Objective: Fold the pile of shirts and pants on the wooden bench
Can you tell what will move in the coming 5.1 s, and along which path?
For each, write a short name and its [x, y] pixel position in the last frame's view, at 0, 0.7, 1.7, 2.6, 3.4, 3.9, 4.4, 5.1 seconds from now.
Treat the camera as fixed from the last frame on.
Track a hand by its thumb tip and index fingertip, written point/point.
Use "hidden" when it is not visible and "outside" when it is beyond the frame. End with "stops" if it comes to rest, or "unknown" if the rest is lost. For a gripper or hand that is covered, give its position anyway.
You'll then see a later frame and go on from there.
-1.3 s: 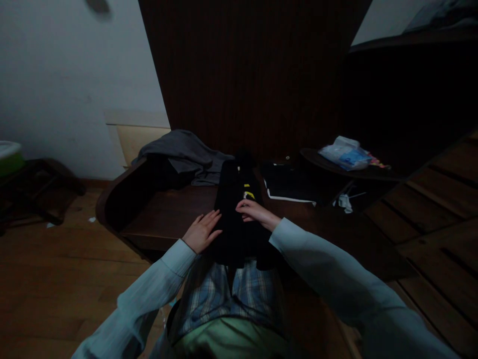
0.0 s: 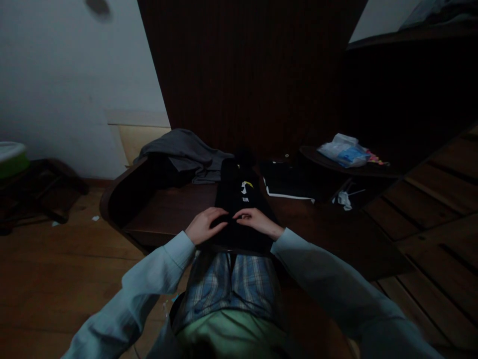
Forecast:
left hand: [227, 223]/[229, 213] [227, 231]/[219, 209] [203, 211]/[199, 198] [203, 217]/[202, 218] [219, 209]/[215, 211] [225, 244]/[227, 233] [209, 208]/[210, 211] [194, 198]/[193, 209]
right hand: [236, 222]/[233, 220] [231, 206]/[226, 199] [229, 206]/[223, 196] [275, 242]/[262, 238] [216, 199]/[211, 204] [254, 240]/[251, 236] [232, 249]/[229, 236] [243, 238]/[243, 241]

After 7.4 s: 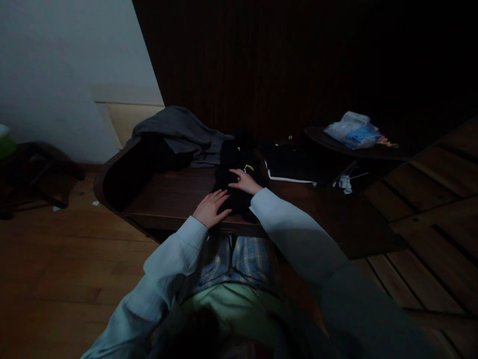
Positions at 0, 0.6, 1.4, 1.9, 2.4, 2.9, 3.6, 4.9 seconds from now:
black T-shirt with white and yellow logo: [238, 179] [240, 188] [245, 188] [246, 187] [247, 190] [242, 190] [246, 182] [243, 186]
left hand: [230, 211]/[230, 196] [223, 226]/[225, 217] [230, 220]/[233, 216] [222, 213]/[237, 200] [195, 195]/[202, 189] [169, 192]/[175, 182] [167, 193]/[170, 186] [237, 227]/[245, 217]
right hand: [229, 186]/[227, 171] [263, 219]/[257, 204] [296, 205]/[292, 201] [298, 206]/[291, 203] [309, 201]/[304, 197] [307, 207]/[300, 201] [332, 205]/[323, 187] [257, 235]/[250, 227]

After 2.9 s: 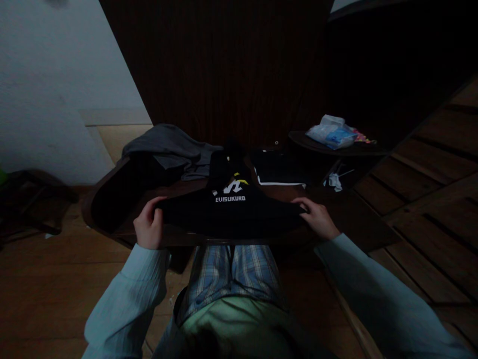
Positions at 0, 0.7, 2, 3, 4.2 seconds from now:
left hand: [158, 209]/[165, 198] [156, 210]/[159, 202] [229, 237]/[237, 226] [228, 250]/[244, 240] [214, 206]/[218, 196]
right hand: [298, 210]/[291, 204] [320, 205]/[309, 189] [249, 243]/[242, 235] [222, 194]/[221, 192] [224, 182]/[231, 177]

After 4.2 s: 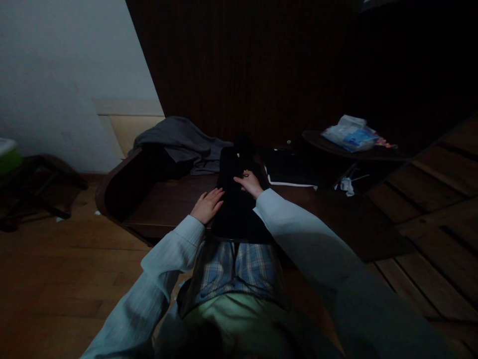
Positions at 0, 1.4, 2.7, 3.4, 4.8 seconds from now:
left hand: [222, 202]/[226, 193] [215, 214]/[215, 212] [210, 236]/[218, 221] [214, 240]/[224, 212] [222, 239]/[234, 220]
right hand: [234, 179]/[241, 174] [239, 190]/[244, 197] [233, 226]/[227, 215] [241, 183]/[238, 185] [232, 195]/[234, 187]

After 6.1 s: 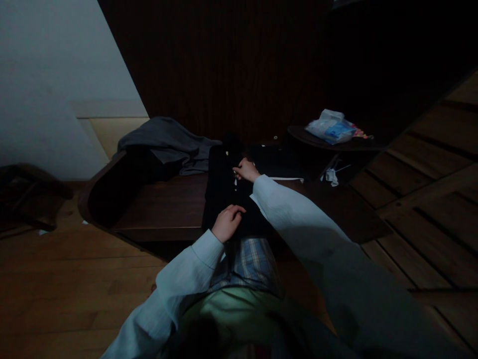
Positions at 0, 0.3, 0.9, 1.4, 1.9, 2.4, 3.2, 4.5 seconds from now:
left hand: [238, 214]/[246, 212] [243, 214]/[248, 210] [242, 211]/[245, 205] [241, 216]/[244, 209] [242, 219]/[245, 217] [240, 220]/[242, 213] [243, 228]/[245, 213] [221, 229]/[229, 220]
right hand: [234, 169]/[237, 166] [247, 184]/[247, 183] [259, 227]/[251, 209] [274, 234]/[257, 227] [277, 237]/[268, 236] [272, 238]/[264, 238] [232, 172]/[238, 170] [238, 183]/[234, 175]

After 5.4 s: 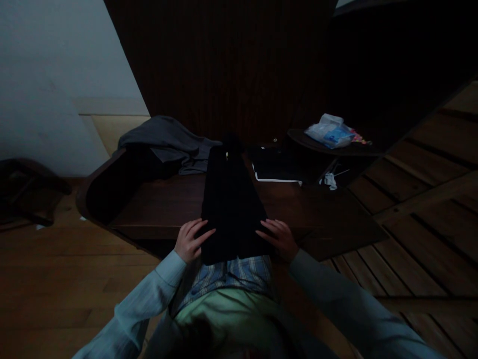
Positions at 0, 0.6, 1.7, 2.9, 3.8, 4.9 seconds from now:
black T-shirt with white and yellow logo: [232, 203] [232, 198] [230, 186] stops
left hand: [205, 242]/[213, 231] [209, 206]/[209, 215] [203, 183]/[199, 175] [209, 216]/[207, 202] [206, 214]/[206, 202] [205, 212]/[206, 206]
right hand: [270, 238]/[255, 233] [262, 204]/[257, 205] [257, 182]/[259, 180] [262, 216]/[259, 208] stops

